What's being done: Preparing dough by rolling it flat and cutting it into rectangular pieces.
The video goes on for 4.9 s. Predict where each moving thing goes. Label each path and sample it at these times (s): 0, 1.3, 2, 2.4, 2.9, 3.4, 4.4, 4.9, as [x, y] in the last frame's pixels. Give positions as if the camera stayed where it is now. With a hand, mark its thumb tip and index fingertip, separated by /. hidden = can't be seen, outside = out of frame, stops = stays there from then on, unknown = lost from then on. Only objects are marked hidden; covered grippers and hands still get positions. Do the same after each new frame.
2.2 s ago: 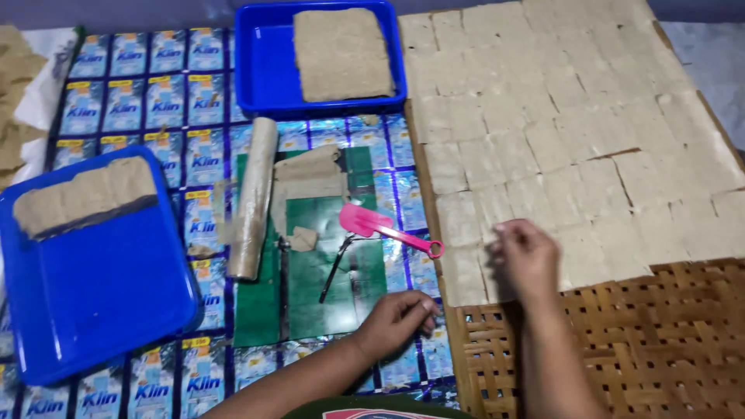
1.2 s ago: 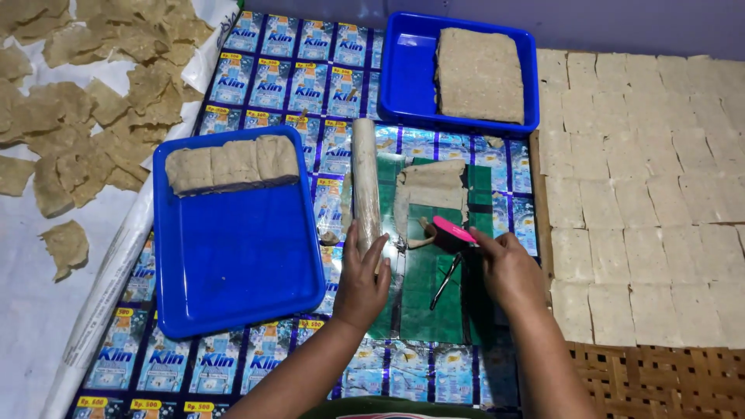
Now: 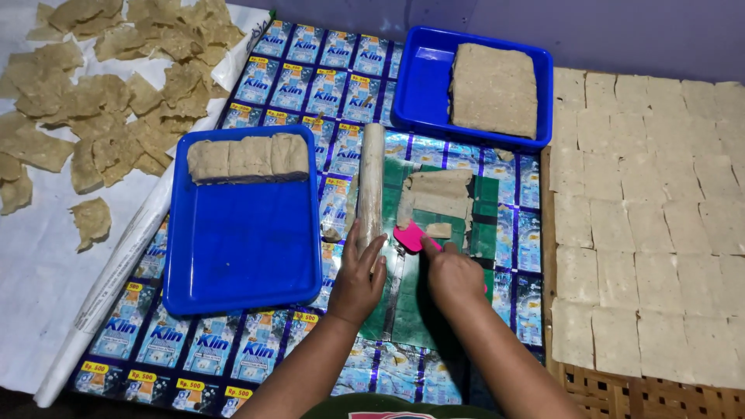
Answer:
plastic-wrapped rolling pin: [370, 192] [371, 192] [370, 190] [370, 190] [375, 195] [375, 195] [385, 191] [424, 220]
pink plastic spatula: [424, 243] [503, 196] [473, 180] [440, 198] [462, 210] [467, 211] [467, 214] [419, 290]
beige dough sheet: [438, 194] [441, 197] [441, 198] [430, 198] [422, 197] [439, 203] [434, 198] [446, 199]
small folded dough scrap: [439, 230] [439, 230] [439, 230] [439, 230] [439, 230] [439, 230] [423, 208] hidden
left hand: [382, 259]/[386, 236] [383, 265]/[387, 238] [383, 261]/[386, 237] [381, 262]/[385, 237] [421, 236]/[436, 208] [446, 228]/[440, 192] [387, 236]/[364, 197] [398, 241]/[414, 206]
right hand: [441, 260]/[425, 242] [511, 203]/[510, 193] [489, 183]/[480, 175] [450, 209]/[443, 193] [471, 233]/[457, 203] [477, 236]/[466, 208] [497, 224]/[479, 215] [465, 210]/[477, 191]

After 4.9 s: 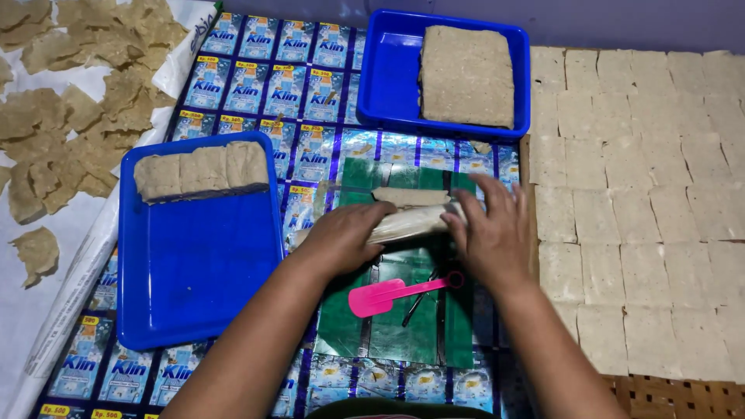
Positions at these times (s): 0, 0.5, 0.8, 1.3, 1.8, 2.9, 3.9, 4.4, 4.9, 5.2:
plastic-wrapped rolling pin: [402, 225] [417, 203] [414, 205] [418, 208] [412, 233] [412, 209] [400, 182] [403, 187] [357, 221] [400, 203]
left hand: [374, 249]/[390, 210] [388, 175]/[374, 182] [382, 177]/[370, 187] [381, 176]/[379, 156] [384, 221]/[375, 195] [379, 178]/[375, 156] [369, 219]/[356, 192] [376, 200]/[369, 175] [319, 231]/[309, 206] [385, 219]/[382, 191]
right hand: [443, 214]/[456, 193] [452, 173]/[465, 189] [449, 175]/[462, 194] [460, 180]/[458, 156] [449, 224]/[464, 195] [442, 177]/[449, 153] [453, 243]/[450, 230] [451, 146]/[439, 164] [421, 200]/[418, 209] [445, 180]/[461, 190]

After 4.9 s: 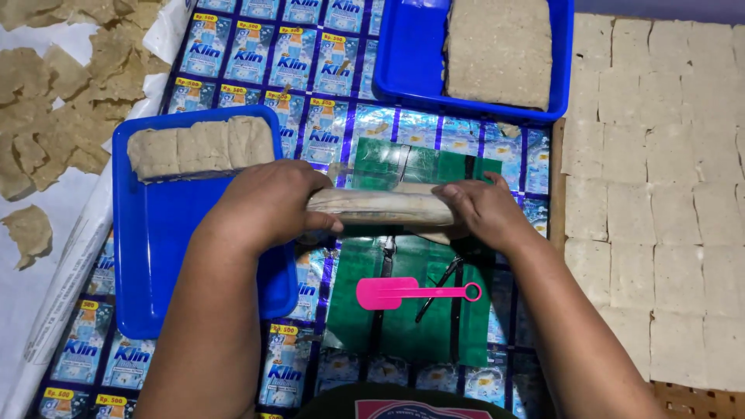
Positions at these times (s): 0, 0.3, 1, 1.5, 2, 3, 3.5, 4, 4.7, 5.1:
plastic-wrapped rolling pin: [375, 209] [424, 192] [432, 200] [435, 205] [429, 239] [428, 186] [419, 216] [419, 238] [429, 177] [428, 203]
left hand: [333, 226]/[323, 195] [408, 212]/[405, 179] [399, 163]/[391, 165] [399, 177]/[397, 146] [391, 244]/[389, 209] [385, 147]/[386, 106] [385, 202]/[383, 179] [382, 244]/[381, 212] [388, 129]/[376, 93] [388, 184]/[382, 157]
right hand: [448, 189]/[442, 196] [479, 169]/[495, 179] [479, 184]/[487, 196] [479, 194]/[485, 166] [466, 253]/[490, 215] [463, 148]/[480, 113] [457, 206]/[464, 175] [448, 252]/[477, 211] [464, 121]/[484, 86] [459, 183]/[466, 151]

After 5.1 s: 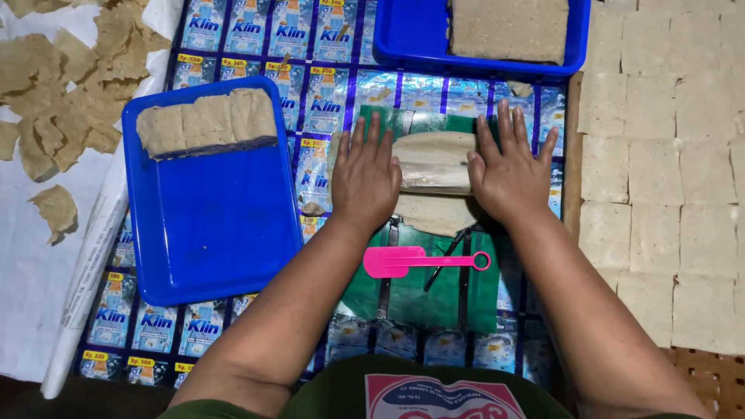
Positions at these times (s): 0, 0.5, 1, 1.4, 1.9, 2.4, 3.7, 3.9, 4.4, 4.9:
plastic-wrapped rolling pin: [438, 178] [448, 225] [450, 169] [452, 157] [438, 196] [442, 214] [458, 199] [459, 216] [426, 169] [352, 179]
pink plastic spatula: [420, 261] [420, 261] [420, 261] [420, 261] [420, 261] [420, 261] [420, 261] [420, 261] [420, 261] [429, 278]
left hand: [394, 159]/[388, 131] [392, 244]/[391, 203] [414, 127]/[399, 96] [406, 104]/[397, 63] [394, 200]/[387, 163] [389, 222]/[394, 188] [398, 211]/[399, 175] [398, 237]/[401, 201] [389, 241]/[364, 212] [375, 256]/[351, 213]
right hand: [471, 156]/[481, 120] [467, 237]/[489, 194] [477, 125]/[495, 89] [474, 101]/[501, 59] [459, 204]/[497, 161] [479, 237]/[487, 194] [483, 210]/[491, 170] [485, 240]/[495, 201] [444, 297]/[438, 274] [438, 313]/[448, 295]

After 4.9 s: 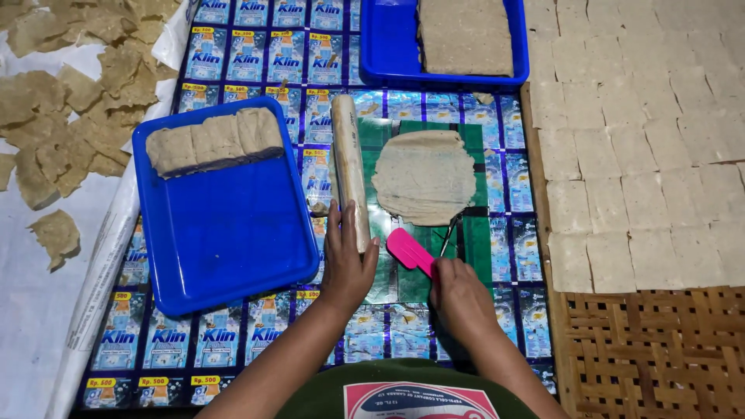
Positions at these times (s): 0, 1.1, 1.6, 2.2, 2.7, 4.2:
pink plastic spatula: [421, 258] [461, 214] [461, 180] [407, 233] [404, 219] [503, 163]
right hand: [433, 288]/[439, 271] [461, 235]/[466, 231] [459, 198]/[465, 199] [407, 255]/[416, 251] [402, 238]/[410, 236] [515, 168]/[514, 167]

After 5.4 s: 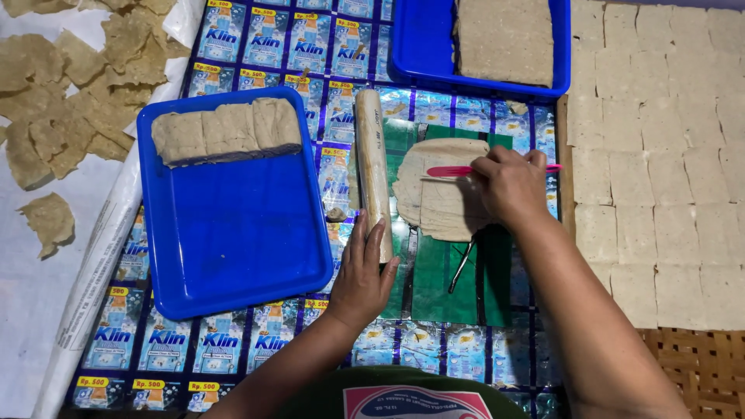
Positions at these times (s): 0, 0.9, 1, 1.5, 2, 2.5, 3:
pink plastic spatula: [468, 171] [517, 218] [514, 217] [475, 216] [521, 226] [517, 233] [548, 222]
small dough edge trimming: hidden hidden hidden hidden hidden [491, 209] [525, 189]
right hand: [474, 181]/[476, 175] [531, 221]/[530, 223] [529, 218]/[527, 222] [481, 220]/[483, 222] [532, 244]/[528, 222] [522, 246]/[509, 230] [558, 224]/[562, 233]

